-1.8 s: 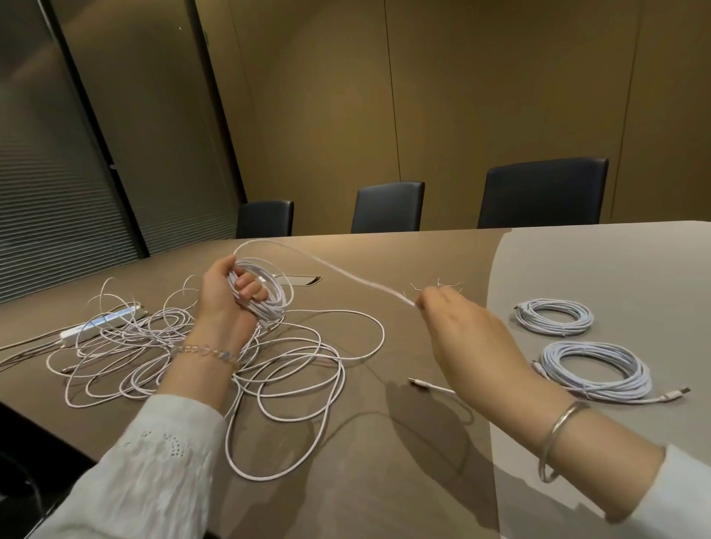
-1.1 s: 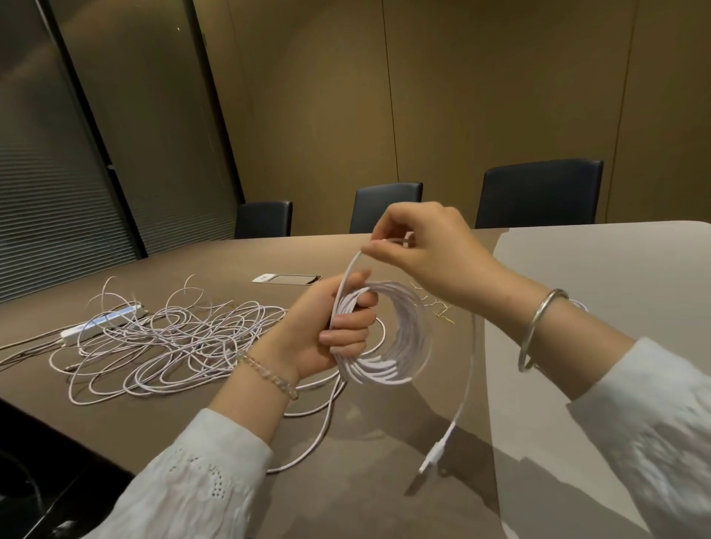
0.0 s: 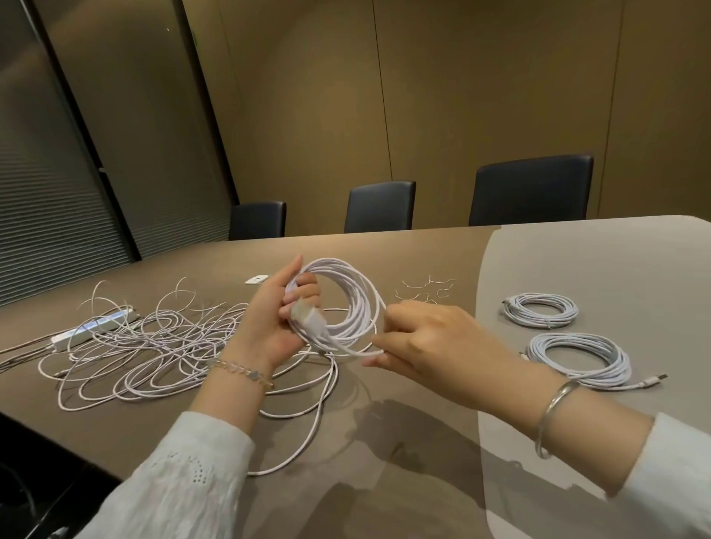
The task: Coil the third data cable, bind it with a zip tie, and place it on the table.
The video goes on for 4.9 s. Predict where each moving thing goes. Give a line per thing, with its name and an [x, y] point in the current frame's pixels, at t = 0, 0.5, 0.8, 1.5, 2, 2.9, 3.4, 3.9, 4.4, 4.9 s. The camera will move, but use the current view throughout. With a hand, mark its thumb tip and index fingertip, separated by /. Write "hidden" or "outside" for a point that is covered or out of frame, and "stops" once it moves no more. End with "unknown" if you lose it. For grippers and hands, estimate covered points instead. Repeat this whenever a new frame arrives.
white data cable: [339, 306] [377, 308] [378, 303] [442, 356] [462, 383] [438, 355] [423, 355] [423, 358] [427, 365] [431, 365]
yellow twist tie: hidden hidden hidden hidden hidden [437, 310] [429, 311] [425, 317] [438, 293] [429, 338]
white twist tie: hidden hidden hidden hidden hidden [432, 302] [432, 302] [410, 317] [412, 319] hidden
left hand: [303, 255]/[301, 283] [342, 254]/[354, 289] [345, 260]/[354, 288] [423, 273]/[437, 311] [448, 262]/[472, 332] [424, 311]/[424, 332] [400, 322]/[404, 335] [400, 324]/[405, 339] [404, 327]/[407, 344] [413, 316]/[413, 337]
right hand: [368, 351]/[396, 350] [360, 364]/[403, 345] [375, 350]/[419, 348] [402, 317]/[418, 299] [431, 313]/[441, 321] [452, 323]/[449, 322] [432, 322]/[432, 317] [440, 321]/[440, 320] [462, 288]/[458, 292] [440, 323]/[442, 323]

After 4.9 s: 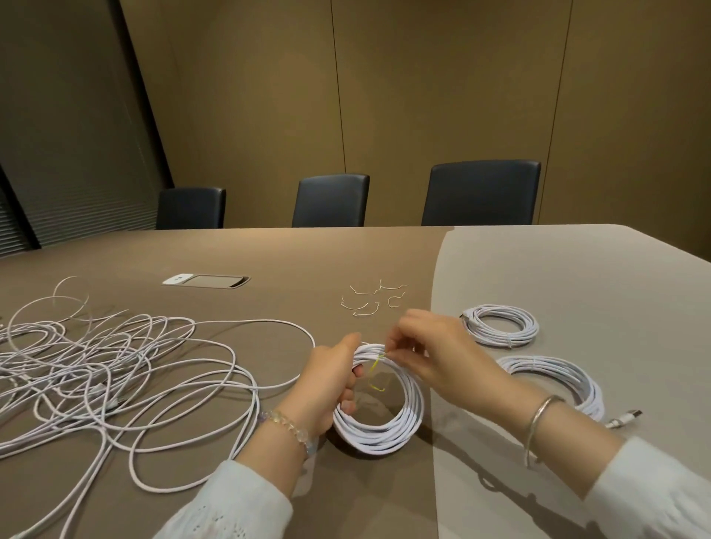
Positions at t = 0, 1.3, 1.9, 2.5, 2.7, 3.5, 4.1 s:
white data cable: [379, 400] [397, 397] [393, 403] [396, 413] [400, 346] [407, 368] [450, 399]
yellow twist tie: [377, 371] [406, 330] [394, 342] [405, 352] [409, 331] [405, 311] [459, 348]
left hand: [359, 337]/[358, 365] [400, 349]/[413, 351] [389, 346]/[372, 353] [417, 369]/[407, 377] [411, 343]/[414, 340] [409, 339]/[384, 298] [418, 374]/[418, 357]
right hand: [391, 351]/[393, 352] [413, 341]/[407, 316] [399, 337]/[399, 339] [404, 345]/[401, 346] [413, 322]/[410, 325] [400, 319]/[386, 304] [459, 348]/[462, 362]

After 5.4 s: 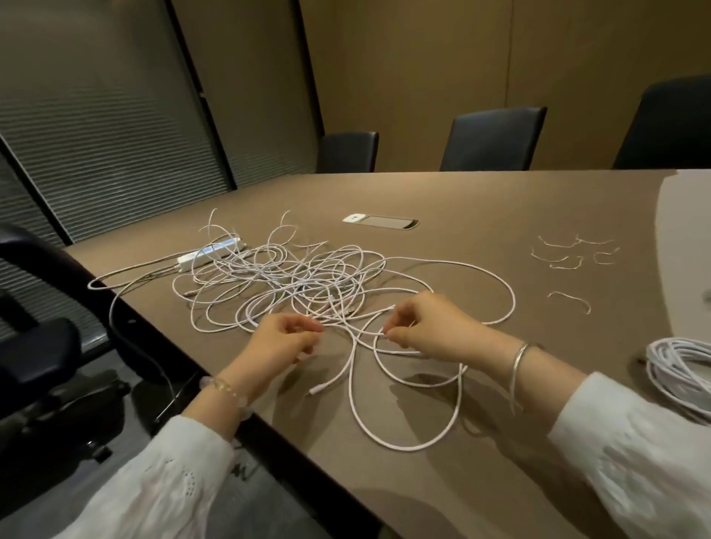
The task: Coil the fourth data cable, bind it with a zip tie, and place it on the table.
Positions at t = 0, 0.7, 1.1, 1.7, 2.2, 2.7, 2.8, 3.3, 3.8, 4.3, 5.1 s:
white data cable: [394, 333] [352, 315] [309, 289] [321, 298] [326, 299] [300, 292] [296, 289] [269, 287] [287, 277] [325, 280] [306, 292]
left hand: [318, 337]/[323, 332] [268, 274]/[271, 274] [239, 240]/[254, 235] [269, 311]/[263, 313] [265, 289]/[261, 301] [266, 224]/[268, 229] [256, 210]/[259, 215] [267, 214]/[271, 219] [328, 241]/[317, 268] [363, 261]/[358, 270] [349, 269]/[344, 281]
right hand: [388, 330]/[384, 334] [331, 312]/[331, 314] [287, 315]/[279, 290] [320, 304]/[309, 301] [335, 291]/[340, 292] [337, 313]/[342, 323] [346, 309]/[340, 320] [310, 281]/[307, 295] [335, 252]/[346, 257] [361, 261]/[364, 244] [369, 269]/[366, 271]

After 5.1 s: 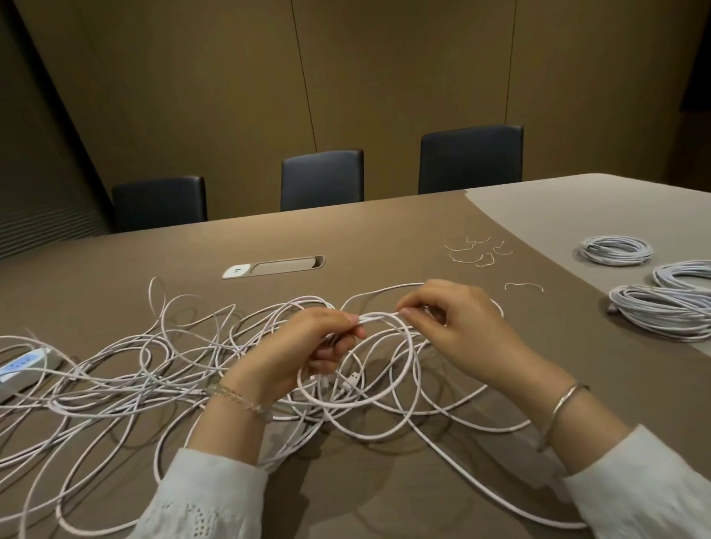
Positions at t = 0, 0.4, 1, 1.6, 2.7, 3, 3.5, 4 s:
white data cable: [372, 367] [378, 360] [373, 369] [365, 370] [339, 332] [335, 327] [370, 348] [341, 320]
left hand: [356, 319]/[363, 336] [351, 316]/[359, 327] [354, 320]/[367, 336] [343, 319]/[361, 348] [250, 264]/[263, 285] [284, 253]/[295, 285] [345, 276]/[335, 311] [275, 240]/[261, 270]
right hand: [401, 307]/[396, 311] [402, 338]/[389, 320] [396, 342]/[378, 320] [394, 341]/[387, 336] [451, 282]/[452, 287] [361, 335]/[356, 337] [350, 303]/[374, 288] [428, 289]/[437, 290]

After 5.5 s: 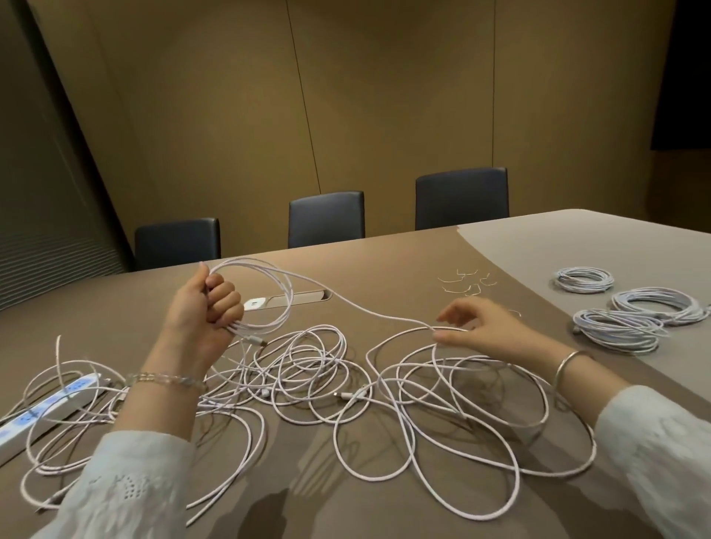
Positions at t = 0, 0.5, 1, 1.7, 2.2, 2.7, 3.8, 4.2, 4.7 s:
white data cable: [378, 356] [377, 367] [370, 367] [383, 364] [384, 357] [396, 356] [373, 367] [383, 379] [373, 375]
left hand: [207, 262]/[209, 286] [232, 273]/[235, 298] [275, 279]/[273, 305] [236, 251]/[231, 284] [202, 261]/[199, 295] [281, 270]/[285, 301] [285, 264]/[269, 294] [359, 291]/[352, 324] [348, 299]/[324, 331]
right hand: [429, 336]/[437, 328] [446, 357]/[452, 364] [408, 405]/[415, 397] [466, 293]/[466, 302] [470, 287]/[471, 321] [405, 223]/[390, 251] [393, 312]/[419, 321] [386, 286]/[397, 295] [354, 290]/[375, 305]

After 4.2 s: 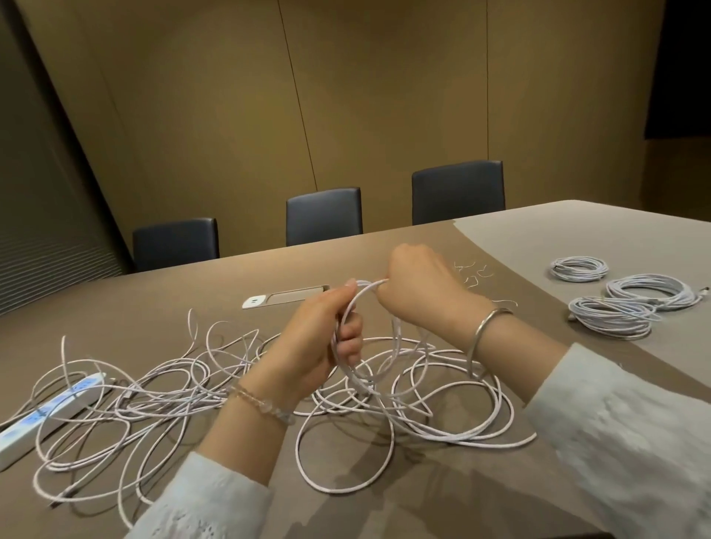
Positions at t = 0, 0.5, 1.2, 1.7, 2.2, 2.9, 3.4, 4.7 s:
white data cable: [383, 367] [373, 363] [274, 291] [370, 347] [382, 345] [307, 305] [304, 327] [274, 288]
left hand: [357, 283]/[351, 314] [346, 290]/[324, 322] [196, 242]/[180, 276] [275, 261]/[277, 293] [385, 311]/[371, 315] [243, 257]/[232, 277] [259, 269]/[256, 288] [201, 239]/[199, 266]
right hand: [383, 277]/[394, 285] [352, 281]/[374, 297] [403, 341]/[412, 352] [387, 251]/[382, 262] [379, 216]/[371, 228] [421, 277]/[427, 271] [336, 338]/[332, 339] [421, 336]/[428, 332]

